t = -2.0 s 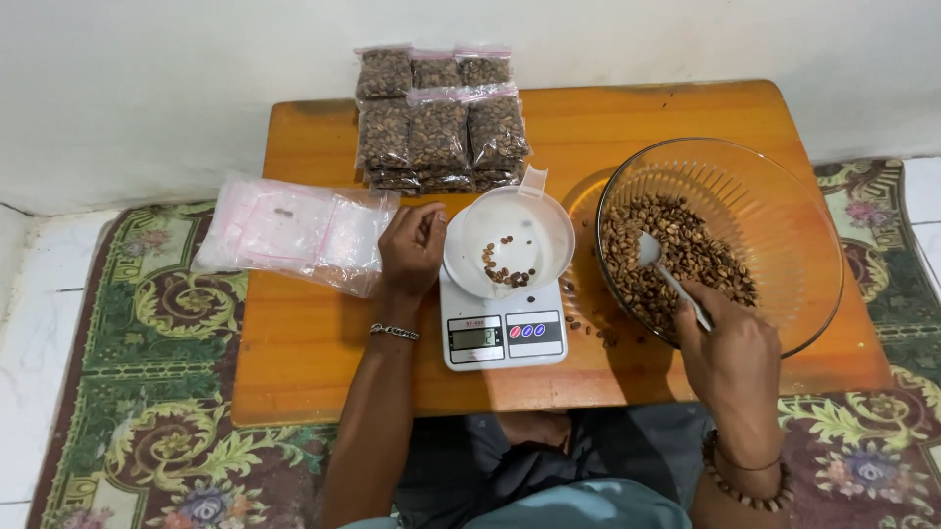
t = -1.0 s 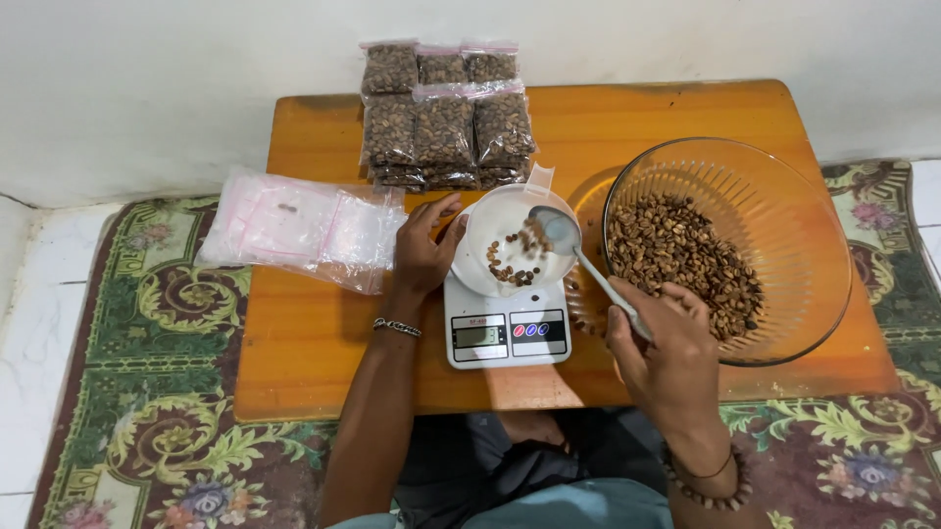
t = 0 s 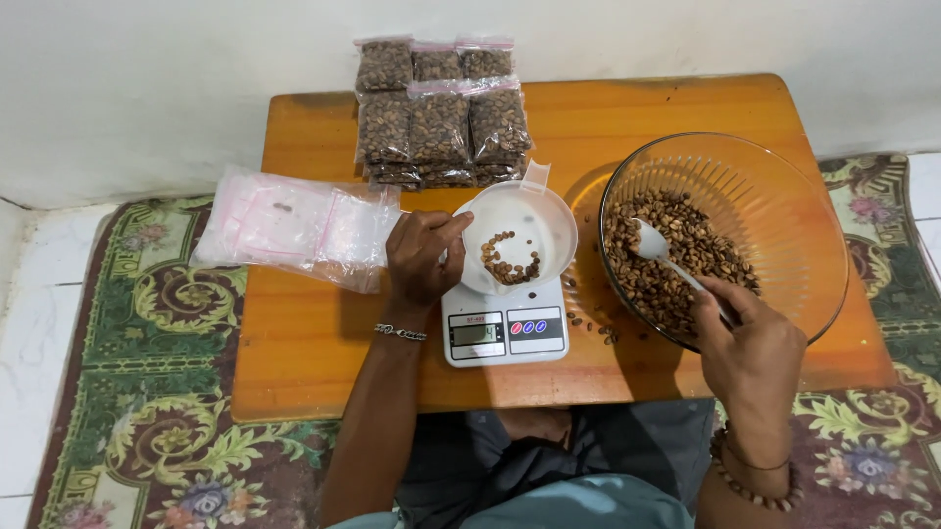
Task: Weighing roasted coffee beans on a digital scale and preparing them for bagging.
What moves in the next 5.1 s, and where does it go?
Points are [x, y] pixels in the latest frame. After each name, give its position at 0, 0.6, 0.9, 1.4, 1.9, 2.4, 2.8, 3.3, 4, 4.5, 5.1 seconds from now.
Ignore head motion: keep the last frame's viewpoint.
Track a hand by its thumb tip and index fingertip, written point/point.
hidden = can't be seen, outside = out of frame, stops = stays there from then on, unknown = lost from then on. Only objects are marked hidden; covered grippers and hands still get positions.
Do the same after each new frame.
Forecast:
metal spoon: [673, 266] [640, 249] [579, 249] [690, 242] [671, 269] [685, 253] [595, 251] [570, 256] [659, 270] [681, 255] [564, 268]
left hand: [454, 235]/[469, 218] [452, 235]/[465, 224] [445, 225]/[464, 211] [429, 206]/[426, 185] [432, 207]/[431, 188] stops
right hand: [704, 301]/[710, 284] [676, 291]/[681, 265] [616, 287]/[606, 261] [710, 273]/[715, 262] [701, 300]/[707, 284] [724, 292]/[731, 271] [626, 288]/[624, 261] [609, 294]/[602, 269] [674, 304]/[680, 286] [707, 294]/[711, 278] [592, 317]/[596, 288]

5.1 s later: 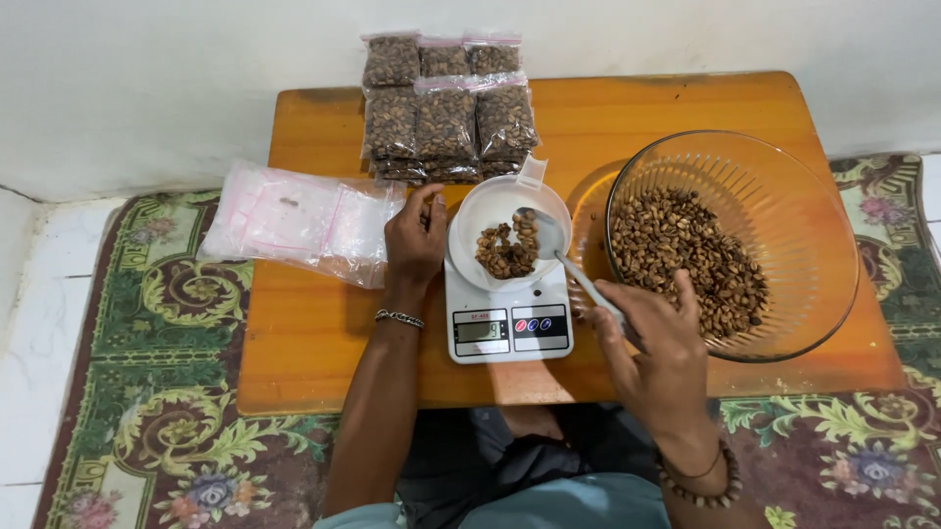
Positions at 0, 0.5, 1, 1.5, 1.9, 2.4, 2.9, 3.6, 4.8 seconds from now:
metal spoon: [569, 266] [631, 242] [665, 275] [685, 260] [609, 257] [658, 238] [671, 269] [668, 247] [661, 258]
right hand: [597, 316]/[601, 287] [661, 290]/[662, 266] [678, 309]/[686, 290] [715, 300]/[719, 285] [635, 305]/[637, 275] [673, 285]/[682, 265] [686, 301]/[691, 290] [703, 291]/[704, 269] [674, 284]/[678, 274]

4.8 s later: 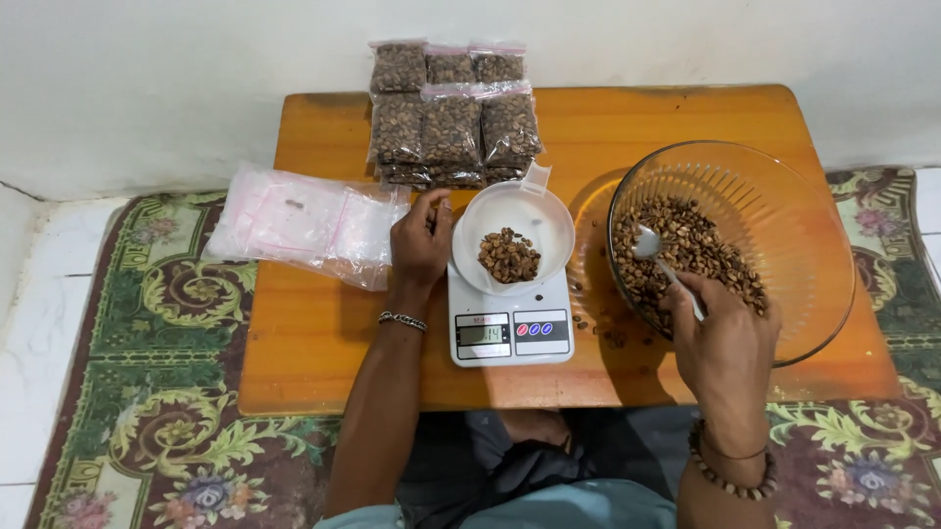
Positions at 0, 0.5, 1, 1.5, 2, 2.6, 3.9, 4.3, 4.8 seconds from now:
metal spoon: [663, 266] [685, 257] [599, 254] [669, 240] [660, 270] [618, 258] [677, 256] [586, 260] [748, 272]
right hand: [676, 292]/[680, 282] [711, 291]/[715, 283] [626, 302]/[629, 276] [683, 279]/[687, 268] [689, 299]/[687, 290] [646, 311]/[650, 281] [704, 296]/[705, 283] [617, 314]/[620, 286] [770, 293]/[769, 297]

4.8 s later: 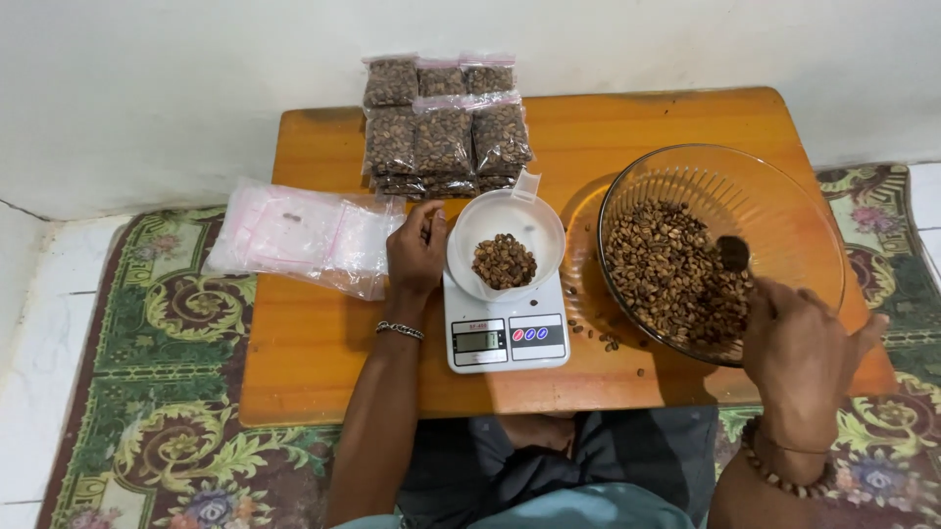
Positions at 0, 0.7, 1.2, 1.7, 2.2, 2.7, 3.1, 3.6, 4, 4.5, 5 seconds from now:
metal spoon: [740, 270] [677, 283] [675, 272] [679, 262] [573, 266] [681, 247] [669, 290] [667, 284] [661, 268] [583, 271] [665, 272]
right hand: [761, 290]/[761, 294] [694, 306]/[691, 293] [701, 304]/[690, 293] [718, 298]/[708, 285] [611, 303]/[600, 283] [717, 291]/[730, 280] [687, 302]/[701, 299] [695, 305]/[699, 295] [704, 313]/[697, 304] [604, 328]/[595, 311] [674, 305]/[677, 283]

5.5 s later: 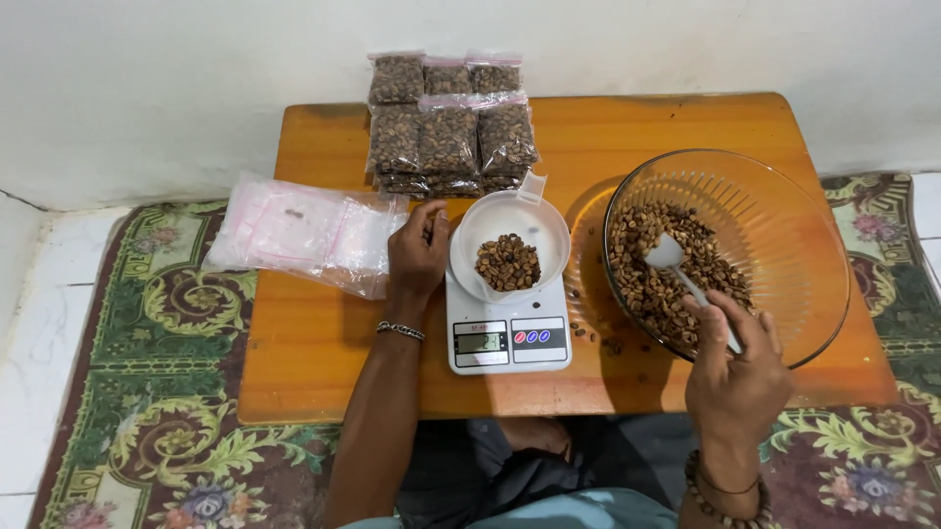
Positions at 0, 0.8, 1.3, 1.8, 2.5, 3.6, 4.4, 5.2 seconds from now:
metal spoon: [685, 279] [614, 268] [665, 280] [677, 271] [682, 256] [625, 275] [668, 281] [624, 271]
right hand: [716, 308]/[717, 295] [647, 323]/[650, 296] [686, 302]/[689, 292] [719, 308]/[712, 295] [705, 293]/[706, 274] [664, 326]/[669, 299] [688, 298]/[690, 286] [660, 319]/[665, 288]

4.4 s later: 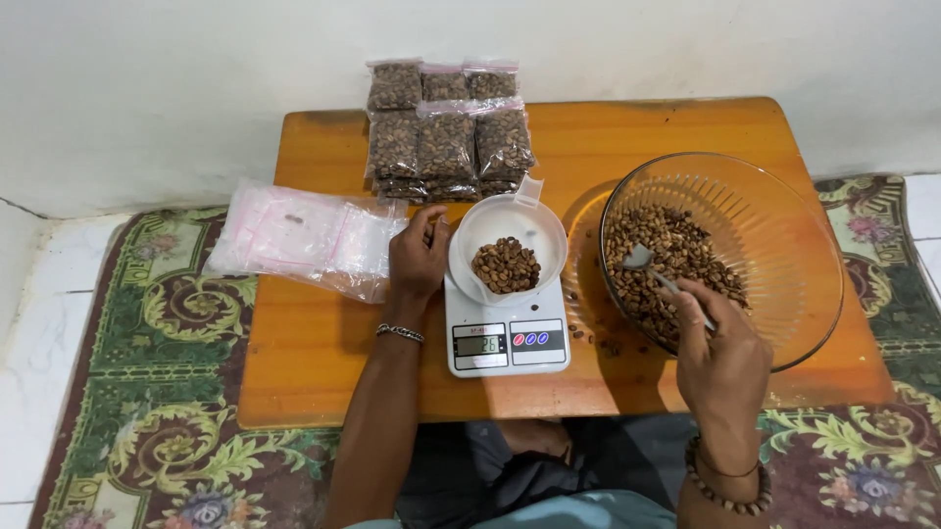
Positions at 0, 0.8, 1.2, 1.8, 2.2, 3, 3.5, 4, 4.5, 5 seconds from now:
metal spoon: [662, 281] [618, 271] [637, 257] [659, 278] [669, 277] [650, 256] [660, 284] [676, 267] [586, 274] [664, 274]
right hand: [681, 297]/[683, 286] [653, 318]/[658, 288] [662, 309]/[670, 281] [679, 304]/[685, 290] [701, 303]/[702, 289] [672, 306]/[678, 277] [685, 305]/[687, 292] [718, 305]/[716, 290] [616, 335]/[623, 301] [676, 307]/[680, 284]

